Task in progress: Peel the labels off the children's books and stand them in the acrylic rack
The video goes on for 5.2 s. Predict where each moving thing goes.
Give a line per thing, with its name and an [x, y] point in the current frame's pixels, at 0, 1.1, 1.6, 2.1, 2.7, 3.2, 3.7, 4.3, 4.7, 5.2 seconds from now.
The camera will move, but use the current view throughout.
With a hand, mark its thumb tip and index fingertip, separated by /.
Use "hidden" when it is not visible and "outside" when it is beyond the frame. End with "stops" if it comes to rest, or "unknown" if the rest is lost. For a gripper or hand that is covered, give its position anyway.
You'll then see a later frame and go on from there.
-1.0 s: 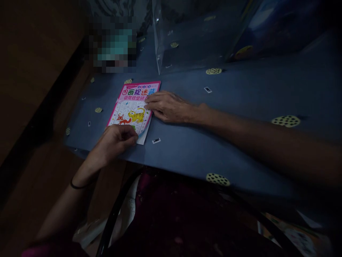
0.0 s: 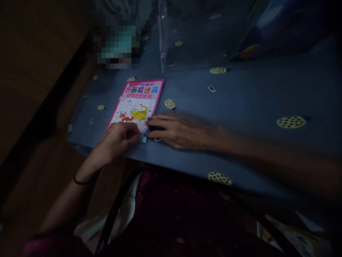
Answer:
pink children's book with tiger cover: [137, 107] [136, 108] [137, 108] [136, 108] [137, 109] [135, 111] [128, 108] [145, 94] [169, 122] [172, 123]
left hand: [140, 136]/[139, 140] [138, 136]/[138, 141] [138, 136]/[138, 140] [137, 136]/[139, 140] [124, 121]/[126, 119] [115, 120]/[113, 114] [132, 132]/[128, 124] [135, 134]/[138, 127] [126, 124]/[138, 113] [173, 121]/[180, 109]
right hand: [158, 136]/[147, 138] [158, 136]/[146, 139] [157, 137]/[145, 139] [158, 136]/[143, 138] [159, 142]/[143, 144] [161, 141]/[141, 145] [160, 138]/[139, 142] [189, 55]/[169, 80] [184, 78]/[181, 80] [186, 87]/[179, 88]

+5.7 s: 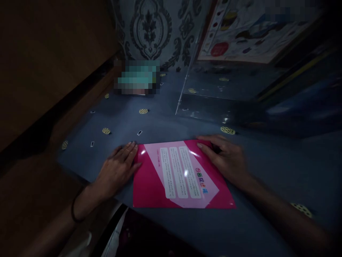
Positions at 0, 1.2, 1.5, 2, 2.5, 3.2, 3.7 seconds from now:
pink children's book with tiger cover: [181, 173] [180, 175] [179, 172] [185, 173] [189, 163] [182, 162] [184, 161]
left hand: [143, 162]/[142, 147] [141, 163]/[139, 146] [140, 158]/[137, 146] [193, 212]/[192, 176] [174, 169]/[173, 172] [172, 166]/[172, 167] [161, 178]/[161, 175]
right hand: [199, 143]/[193, 139] [199, 160]/[192, 144] [206, 156]/[194, 145] [205, 157]/[192, 148] [224, 151]/[199, 153] [200, 170]/[199, 165] [214, 164]/[212, 156]

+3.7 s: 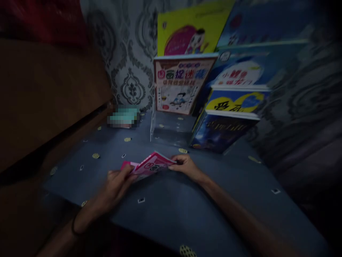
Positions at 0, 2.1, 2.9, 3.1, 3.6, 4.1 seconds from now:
pink children's book with tiger cover: [150, 167] [170, 154] [154, 153] [154, 152] stops
left hand: [134, 174]/[135, 175] [147, 157]/[153, 153] [148, 157]/[151, 151] [148, 154]/[148, 150] [143, 153]/[145, 150] [143, 153]/[140, 154]
right hand: [168, 168]/[169, 165] [172, 170]/[176, 175] [167, 161]/[163, 166] [169, 159]/[161, 161] [172, 157]/[165, 154] [173, 155]/[164, 152]

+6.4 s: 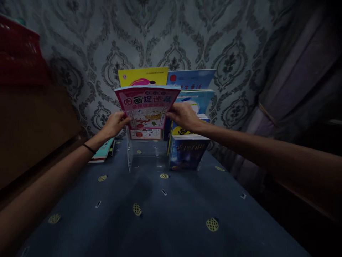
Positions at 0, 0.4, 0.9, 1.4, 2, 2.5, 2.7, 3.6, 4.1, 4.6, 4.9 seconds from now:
pink children's book with tiger cover: [148, 111] [146, 115] [145, 119] stops
teal Journey to the West book: [103, 149] [103, 149] [103, 149] [103, 149] [103, 149] [103, 149] [103, 149] [103, 149] [103, 149] [103, 149] [88, 151]
right hand: [167, 115]/[164, 114] [165, 114]/[163, 114] [165, 114]/[164, 112] [165, 112]/[164, 105] [160, 110]/[159, 105] [158, 116]/[153, 112] [156, 119]/[151, 115] [153, 123]/[148, 119] [153, 125]/[147, 120] [154, 131]/[148, 127] [150, 173]/[145, 175]

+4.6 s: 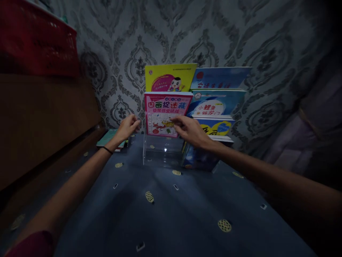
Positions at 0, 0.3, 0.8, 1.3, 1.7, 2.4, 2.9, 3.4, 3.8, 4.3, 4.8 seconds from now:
teal Journey to the West book: [110, 138] [113, 139] [112, 142] [112, 146] [112, 149] [123, 185] [129, 193] [133, 192] [134, 191] [134, 191] [135, 193]
black smartphone: hidden hidden hidden hidden hidden [113, 139] [113, 139] [118, 136] [120, 136] [120, 137] [119, 139]
left hand: [138, 123]/[138, 124] [123, 149]/[121, 143] unknown
right hand: [174, 127]/[168, 123] [166, 167]/[161, 168] [151, 189]/[145, 190] [154, 187]/[150, 189] [149, 187]/[146, 184] [136, 184]/[138, 173] [144, 190]/[144, 181] [149, 191]/[144, 186] stops

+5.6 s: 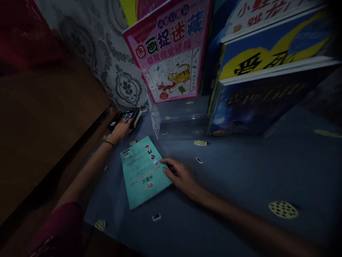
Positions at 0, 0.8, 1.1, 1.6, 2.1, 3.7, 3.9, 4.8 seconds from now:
teal Journey to the West book: [144, 171] [161, 180] [158, 176] [161, 170] [157, 169] [149, 170] [156, 169] [151, 181]
left hand: [132, 130]/[133, 121] [146, 159]/[145, 155] [166, 166]/[169, 151] [144, 156]/[145, 147] [146, 156]/[146, 149] [159, 199]/[161, 193] [154, 179]/[152, 183] [120, 160]/[129, 161]
right hand: [163, 169]/[156, 162] [176, 155]/[173, 152] [176, 159]/[172, 153] [176, 160]/[173, 154] [164, 169]/[160, 159] [176, 165]/[174, 159] [179, 160]/[175, 164] [168, 181]/[168, 169]

